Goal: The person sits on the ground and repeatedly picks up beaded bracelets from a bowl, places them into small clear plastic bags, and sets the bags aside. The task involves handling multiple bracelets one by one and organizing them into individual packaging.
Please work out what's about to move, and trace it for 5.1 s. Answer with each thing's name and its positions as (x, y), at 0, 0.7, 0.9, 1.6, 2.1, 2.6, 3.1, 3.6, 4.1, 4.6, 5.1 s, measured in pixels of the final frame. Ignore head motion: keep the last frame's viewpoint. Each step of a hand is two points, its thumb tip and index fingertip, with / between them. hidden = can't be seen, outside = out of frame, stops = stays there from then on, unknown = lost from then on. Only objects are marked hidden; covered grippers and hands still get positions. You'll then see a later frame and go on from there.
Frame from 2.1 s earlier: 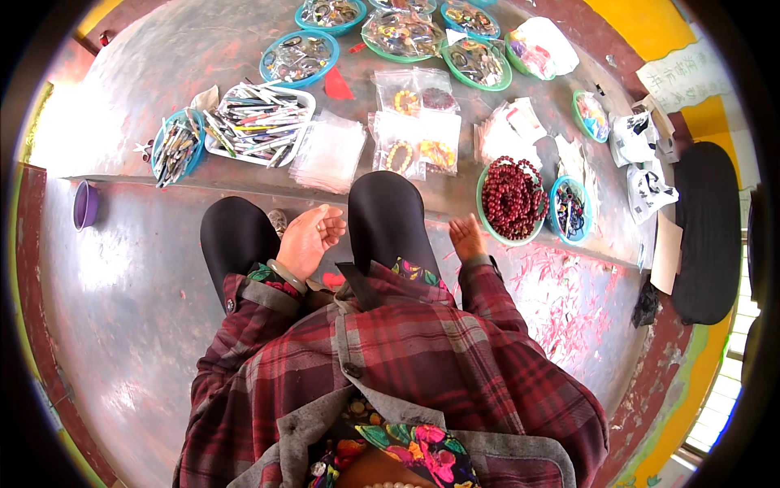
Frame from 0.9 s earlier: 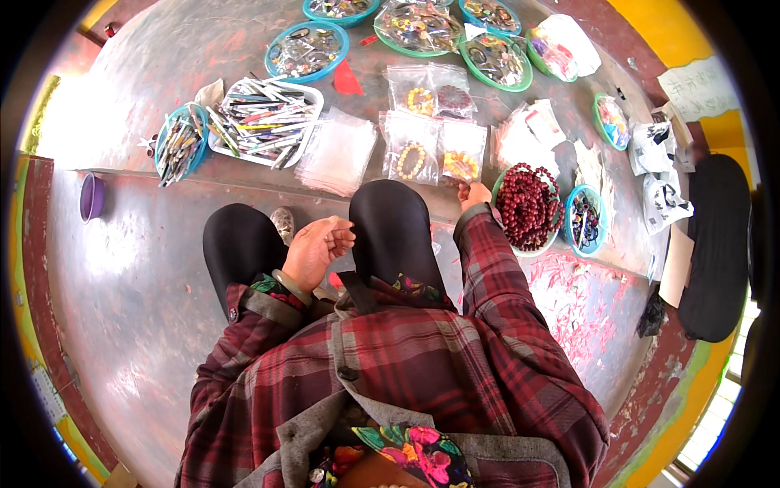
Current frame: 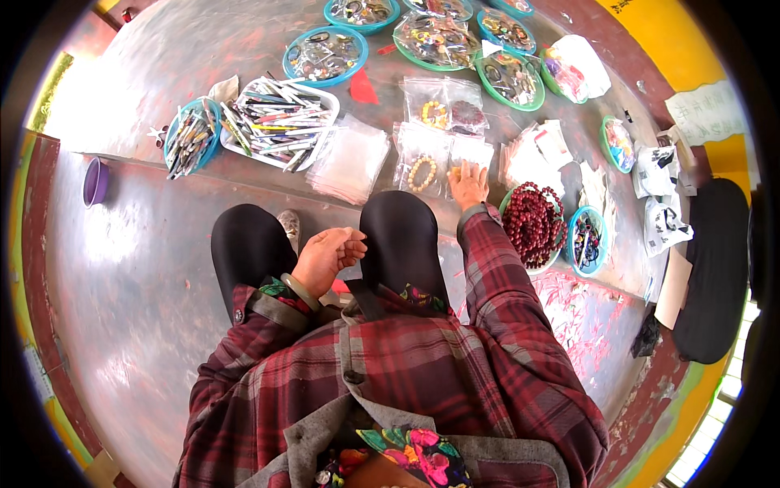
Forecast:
small clear plastic bag: hidden hidden hidden (344, 156) (346, 169) (348, 216) (346, 225) (349, 236) (346, 240) (358, 233) (348, 245)
left hand: (346, 229)/(361, 237) (336, 221)/(342, 237) (325, 216)/(331, 232) (333, 221)/(343, 232) (333, 218)/(344, 225) (346, 217)/(345, 214) (338, 216)/(340, 216) (337, 220)/(328, 210) (330, 229)/(332, 225) (332, 242)/(338, 231) (333, 224)/(333, 223)
right hand: (452, 176)/(467, 160) (427, 145)/(434, 145) (367, 140)/(375, 140) (346, 179)/(350, 181) (356, 161)/(359, 157) (357, 219)/(358, 221) (355, 214)/(353, 219) (353, 221)/(356, 216) (349, 230)/(353, 226) (376, 215)/(372, 206) (352, 233)/(343, 217)

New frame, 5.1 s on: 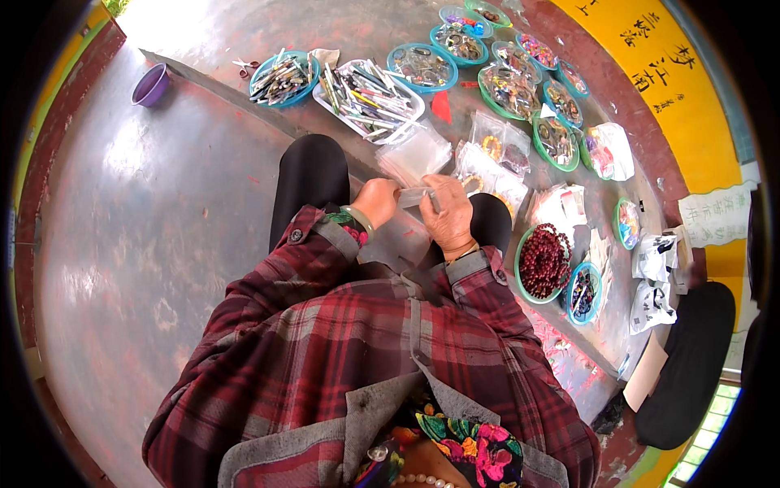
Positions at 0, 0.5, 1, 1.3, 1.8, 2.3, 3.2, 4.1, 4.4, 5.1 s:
small clear plastic bag: (409, 210) (398, 212) (396, 209) (400, 208) (411, 213) (412, 215) (417, 225) (421, 220) (426, 203) (429, 187)
dark red bead bracelet: hidden hidden hidden hidden hidden hidden (431, 205) (418, 200) (414, 198) (426, 212)
left hand: (398, 192)/(396, 193) (396, 181)/(394, 180) (392, 187)/(388, 189) (392, 190)/(391, 190) (403, 194)/(397, 195) (404, 195)/(398, 197) (409, 202)/(406, 201) (413, 200)/(408, 201) (409, 184)/(409, 185) (393, 161)/(417, 181)
right hand: (425, 195)/(425, 179) (404, 229)/(407, 231) (402, 222)/(406, 220) (485, 203)/(486, 197) (541, 266)/(548, 269) (551, 258)/(556, 258) (444, 207)/(447, 194) (439, 210)/(436, 193) (451, 216)/(457, 188) (444, 209)/(438, 201)

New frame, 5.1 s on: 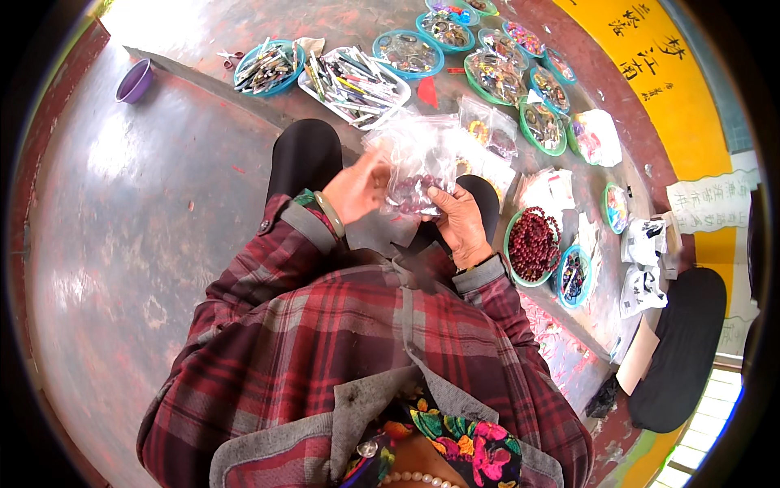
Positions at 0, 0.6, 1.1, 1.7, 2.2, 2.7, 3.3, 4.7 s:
small clear plastic bag: (418, 168) (416, 174) (418, 185) (427, 191) (409, 158) (401, 160) (512, 153) (494, 185)
dark red bead bracelet: (416, 194) (412, 191) (411, 207) (408, 217) (407, 175) (416, 181) (522, 163) (492, 192)
left hand: (381, 143)/(406, 163) (406, 176)/(421, 173) (409, 185)/(420, 187) (411, 187)/(423, 194) (384, 147)/(412, 152) (392, 166)/(401, 157) (389, 175)/(400, 179) (397, 185)/(405, 190)
right hand: (433, 190)/(427, 182) (444, 181)/(432, 180) (441, 183)/(427, 181) (471, 170)/(462, 164) (457, 178)/(432, 175) (431, 184)/(426, 180) (534, 165)/(531, 163) (496, 200)/(491, 198)

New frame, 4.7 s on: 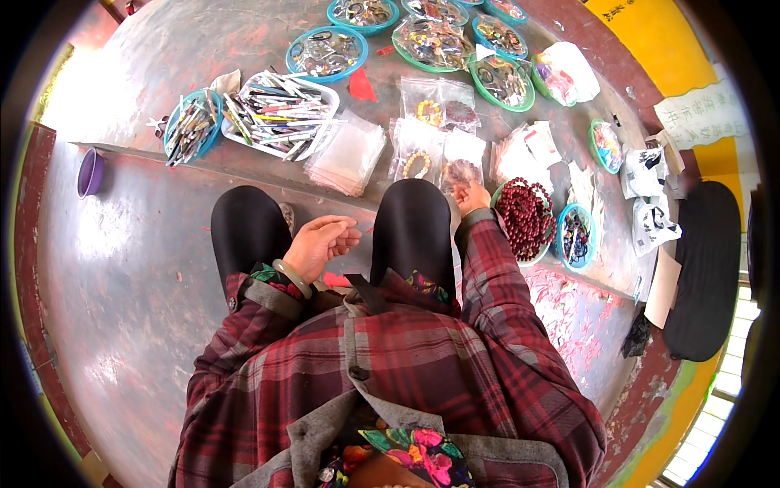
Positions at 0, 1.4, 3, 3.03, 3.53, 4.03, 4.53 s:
small clear plastic bag: hidden (342, 158) (330, 207) (331, 207) (341, 207) (331, 218) (352, 227)
left hand: (341, 223)/(353, 223) (350, 230)/(355, 246) (335, 206)/(340, 210) (336, 207)/(341, 211) (337, 210)/(340, 215) (321, 208)/(314, 197) (322, 221)/(327, 209)
right hand: (470, 178)/(465, 177) (343, 187)/(347, 179) (345, 212)/(345, 208) (344, 212)/(343, 209) (358, 197)/(356, 202) (343, 215)/(348, 208) (371, 207)/(365, 200)

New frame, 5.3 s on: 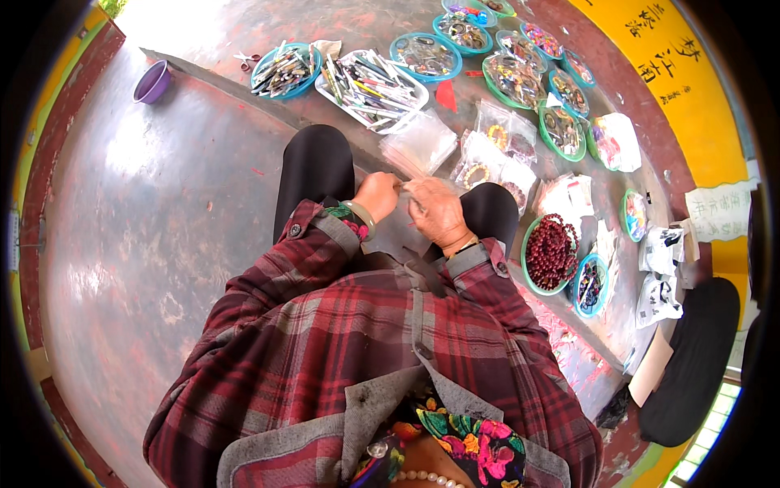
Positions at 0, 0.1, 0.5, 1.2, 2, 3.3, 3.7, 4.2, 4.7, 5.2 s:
small clear plastic bag: (402, 207) (401, 208) (401, 205) (403, 211) (408, 204) (416, 218) (418, 218) (415, 225) (419, 220) (428, 211)
dark red bead bracelet: hidden hidden hidden hidden hidden (487, 175) (435, 191) (419, 207) (415, 204) (423, 233)
left hand: (396, 186)/(399, 184) (397, 187)/(400, 185) (398, 186)/(398, 183) (399, 185)/(402, 182) (397, 184)/(396, 182) (410, 193)/(407, 190) (410, 193)/(412, 189) (413, 199)/(413, 201) (412, 196)/(413, 196) (420, 172)/(430, 185)
right hand: (415, 200)/(411, 183) (411, 204)/(406, 188) (402, 222)/(407, 220) (406, 232)/(413, 233) (542, 226)/(545, 220) (509, 180)/(507, 168) (454, 194)/(451, 185) (431, 210)/(430, 202) (447, 203)/(444, 190) (435, 227)/(427, 211)

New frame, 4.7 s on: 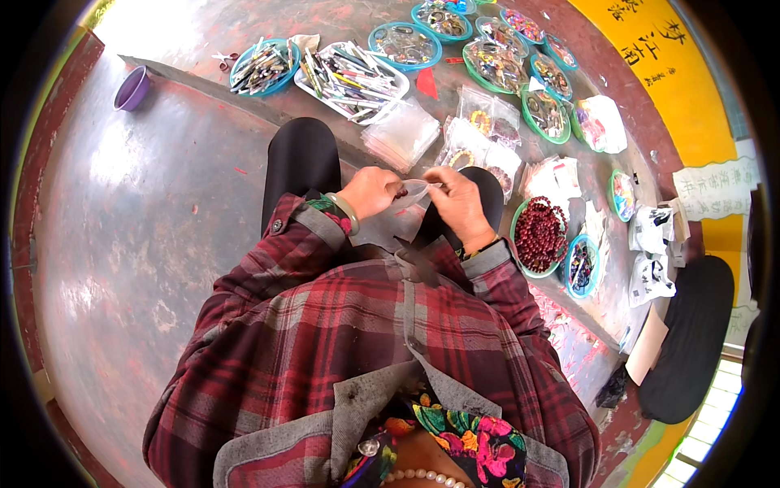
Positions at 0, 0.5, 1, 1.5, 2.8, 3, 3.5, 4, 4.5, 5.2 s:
small clear plastic bag: (406, 209) (414, 198) (424, 169) (439, 171) (441, 176) (429, 149) (412, 147) (403, 155) (413, 146) (512, 158)
dark red bead bracelet: (401, 193) (410, 220) (415, 195) (417, 201) (412, 198) (409, 181) (409, 178) (407, 182) (424, 175) (512, 167)
left hand: (397, 184)/(398, 185) (404, 159)/(415, 171) (409, 187)/(414, 181) (412, 194)/(417, 192) (410, 192)/(418, 186) (402, 170)/(414, 164) (399, 166)/(411, 162) (386, 149)/(403, 152) (378, 136)/(396, 135) (387, 153)/(399, 164)
right hand: (433, 189)/(429, 177) (421, 214)/(413, 198) (438, 174)/(428, 169) (485, 158)/(478, 152) (490, 144)/(488, 132) (485, 153)/(482, 144) (433, 176)/(430, 166) (437, 174)/(429, 161) (452, 170)/(442, 160) (525, 170)/(521, 167)

